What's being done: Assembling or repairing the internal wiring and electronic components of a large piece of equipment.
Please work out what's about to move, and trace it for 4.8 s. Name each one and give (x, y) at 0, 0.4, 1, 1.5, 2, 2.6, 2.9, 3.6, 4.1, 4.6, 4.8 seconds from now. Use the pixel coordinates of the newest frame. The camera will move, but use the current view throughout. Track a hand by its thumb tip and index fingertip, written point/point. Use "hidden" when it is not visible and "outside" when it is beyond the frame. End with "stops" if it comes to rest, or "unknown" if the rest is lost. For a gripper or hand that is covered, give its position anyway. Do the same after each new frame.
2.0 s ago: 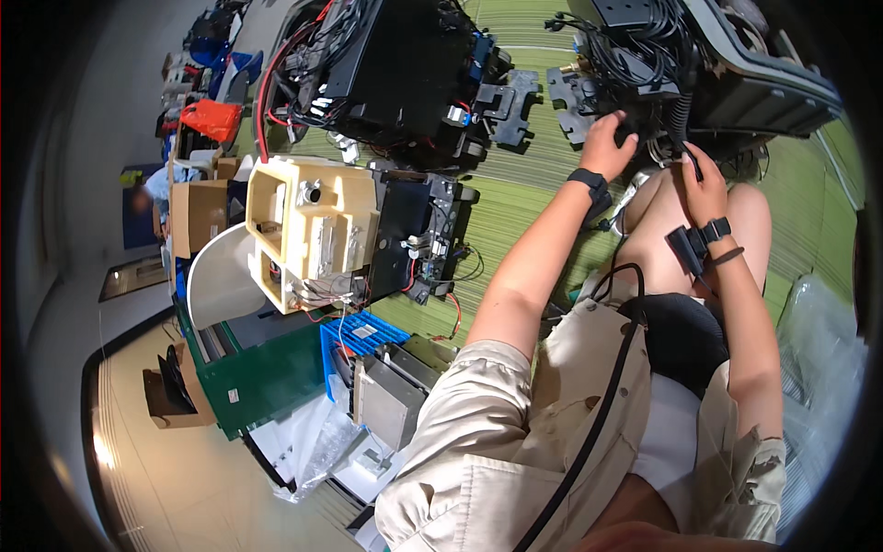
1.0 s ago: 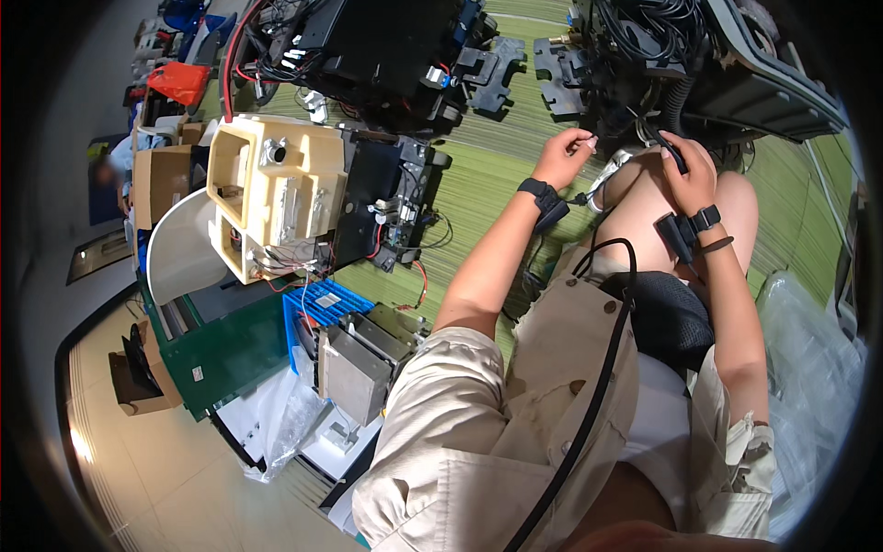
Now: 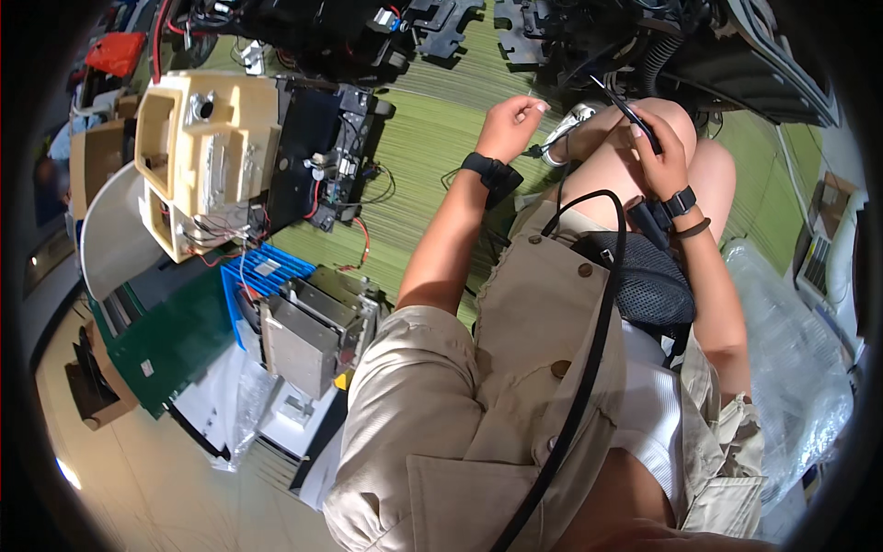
black screwdriver: (629, 113) (639, 100) (633, 104) (634, 106) (635, 107) (649, 104) (760, 153) (763, 232) (753, 220) (729, 205) (726, 205)
thin black cable: (560, 92) (573, 91) (581, 92) (580, 92) (575, 101) hidden hidden hidden hidden hidden hidden
left hand: (540, 108)/(543, 108) (551, 116)/(553, 114) (558, 121)/(557, 117) (557, 122)/(554, 120) (554, 128)/(551, 128) (528, 94)/(519, 71) (573, 49)/(564, 18) (765, 55)/(774, 42) (765, 88)/(788, 71) (765, 101)/(801, 84) (761, 104)/(800, 86)
right hand: (637, 130)/(634, 110) (648, 118)/(646, 99) (642, 120)/(641, 104) (640, 120)/(637, 99) (642, 120)/(635, 102) (665, 123)/(650, 112) (758, 182)/(751, 153) (757, 233)/(752, 226) (746, 224)/(738, 220) (724, 208)/(719, 200) (722, 207)/(717, 199)

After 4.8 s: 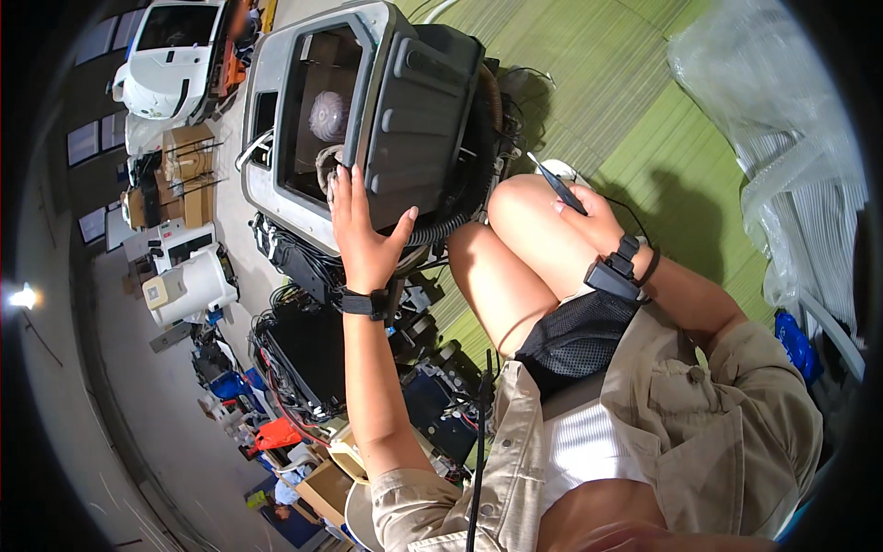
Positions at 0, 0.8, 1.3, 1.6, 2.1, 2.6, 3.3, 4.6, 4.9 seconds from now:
black screwdriver: (560, 188) (559, 183) (541, 172) (542, 177) (538, 178) (548, 168) hidden (345, 53) (349, 52)
left hand: (406, 211)/(356, 166) (341, 291)/(307, 286) (334, 287)/(306, 284) (337, 289)/(309, 285) (338, 294)/(316, 284) (343, 290)/(314, 283) (346, 298)/(314, 284) (344, 299)/(327, 289) (343, 302)/(326, 290)
right hand: (555, 207)/(554, 197) (557, 201)/(558, 196) (538, 191)/(536, 182) (538, 193)/(536, 184) (536, 195)/(533, 181) (545, 183)/(543, 169) (584, 197)/(587, 178) (348, 63)/(347, 52) (352, 62)/(352, 50)

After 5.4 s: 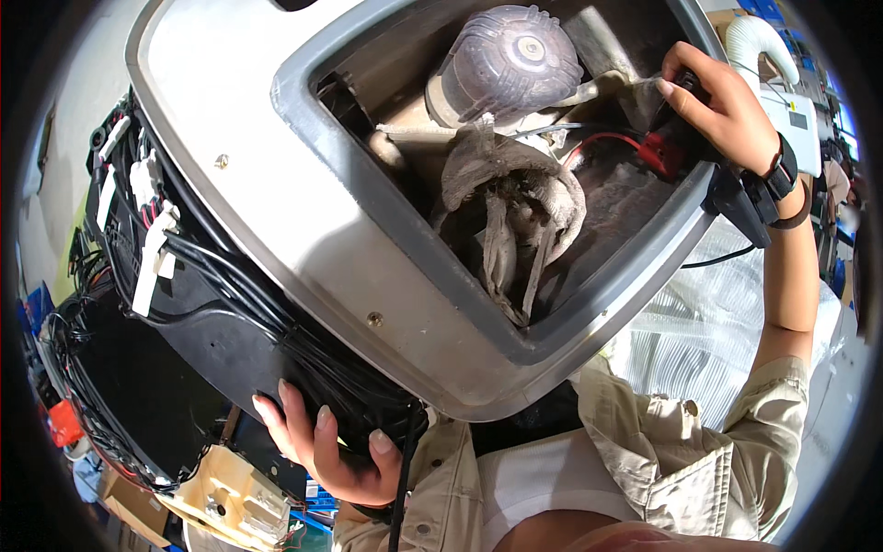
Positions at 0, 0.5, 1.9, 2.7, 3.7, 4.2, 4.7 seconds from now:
black screwdriver: (687, 83) (665, 80) (546, 424) (486, 420) (479, 423) (507, 408) (487, 345)
left hand: (371, 435)/(320, 407) (359, 429)/(306, 403) (350, 421)/(313, 424) (388, 416)/(358, 405) stops
right hand: (667, 88)/(673, 77) (657, 90)/(664, 73) (561, 427)/(571, 407) (487, 427)/(476, 416) (480, 430)/(467, 420) (514, 413)/(512, 398) (501, 358)/(486, 329)

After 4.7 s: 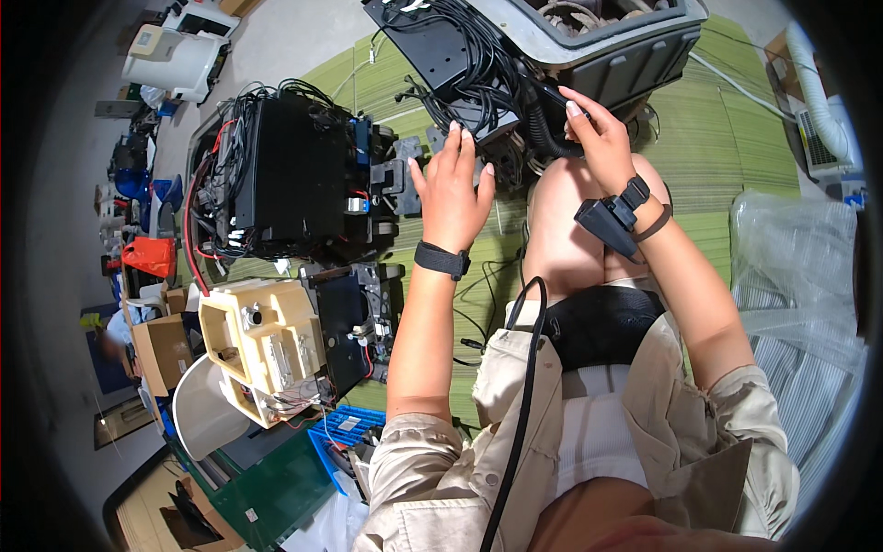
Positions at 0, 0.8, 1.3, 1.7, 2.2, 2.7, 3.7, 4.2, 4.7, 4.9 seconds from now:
black screwdriver: (560, 99) (561, 114) (558, 124) (549, 132) stops
right hand: (569, 108)/(560, 92) (571, 122)/(563, 106) (566, 138)/(562, 121) (558, 149)/(553, 141) (558, 150)/(555, 140) (561, 149)/(560, 140) (566, 146)/(565, 138) stops

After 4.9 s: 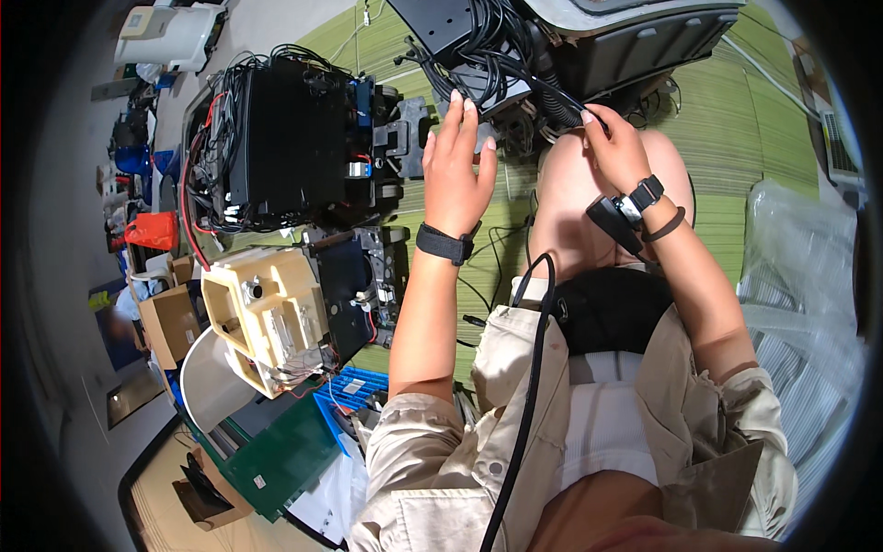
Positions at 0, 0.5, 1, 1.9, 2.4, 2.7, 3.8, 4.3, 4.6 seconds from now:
black screwdriver: (568, 102) (571, 101) (574, 98) (575, 90) (590, 97) (588, 98) (729, 28) outside outside
left hand: (487, 143)/(471, 105) (487, 140)/(471, 105) (490, 142)/(472, 104) (495, 142)/(475, 103) (491, 139)/(472, 102) (490, 140)/(471, 104) (489, 134)/(468, 101) (494, 120)/(474, 101) (488, 125)/(471, 107)
right hand: (585, 118)/(581, 113) (585, 116)/(584, 112) (586, 111)/(584, 106) (595, 107)/(594, 101) (620, 119)/(610, 113) (618, 119)/(609, 116) (731, 62)/(723, 44) outside outside

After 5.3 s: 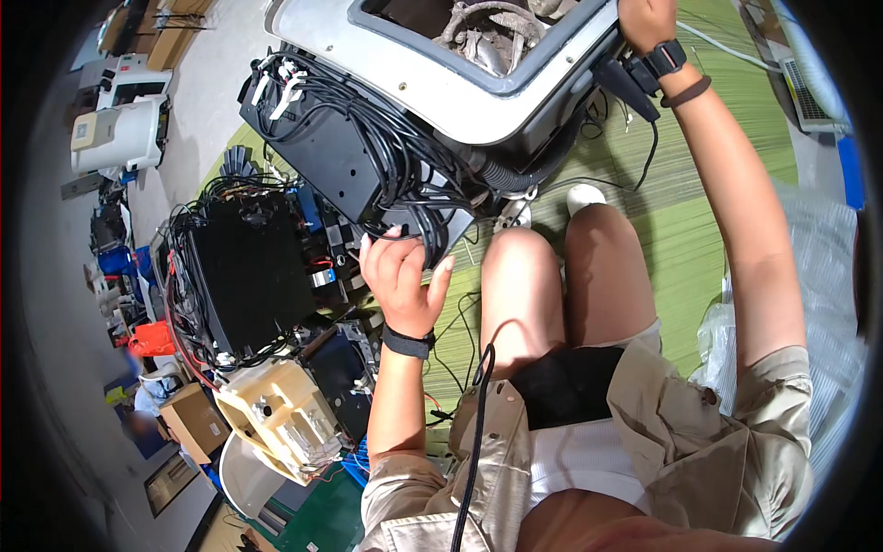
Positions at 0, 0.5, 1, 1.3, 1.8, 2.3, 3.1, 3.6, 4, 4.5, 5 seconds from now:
black screwdriver: hidden hidden hidden outside outside (604, 15) (595, 6) outside outside hidden hidden
large gray and black machine with open top and cables: (448, 103) (437, 70) (415, 25) (404, 11) (413, 13) (415, 10) (415, 20) (393, 32) (380, 46) (381, 57) (381, 57)
left hand: (444, 259)/(424, 245) (494, 222)/(474, 201) (560, 123)/(541, 104) (562, 105)/(522, 76) (255, 86)/(243, 86) (276, 67)/(279, 74) (275, 85)/(277, 98) (269, 139)/(278, 154) (277, 159)/(288, 171) (267, 257)/(276, 249) (329, 435)/(334, 427)
right hand: outside outside outside outside (545, 32)/(532, 16) (596, 40)/(576, 28) (595, 32)/(570, 21) outside outside outside unknown

